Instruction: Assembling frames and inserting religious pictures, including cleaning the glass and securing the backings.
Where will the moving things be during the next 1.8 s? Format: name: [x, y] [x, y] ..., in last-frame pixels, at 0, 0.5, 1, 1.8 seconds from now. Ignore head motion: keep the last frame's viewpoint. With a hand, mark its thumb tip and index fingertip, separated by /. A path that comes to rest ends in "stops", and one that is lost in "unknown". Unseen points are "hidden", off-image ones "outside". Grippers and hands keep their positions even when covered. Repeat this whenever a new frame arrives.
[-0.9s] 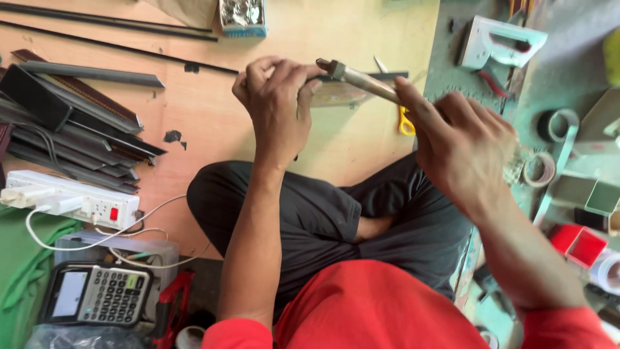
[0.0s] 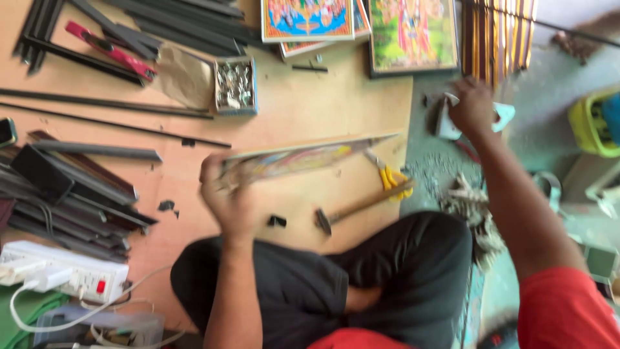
religious picture panel with glass and backing: [302, 158] [295, 154] [298, 149] [284, 160]
long thin black frame strip: [547, 25] [528, 27] [511, 96] [347, 147]
left hand: [261, 163]/[246, 159] [211, 153]/[224, 154] [215, 149]/[225, 150] [227, 152]/[224, 142]
right hand: [447, 96]/[448, 89] [483, 21]/[486, 7] [432, 93]/[427, 75] [308, 144]/[296, 139]

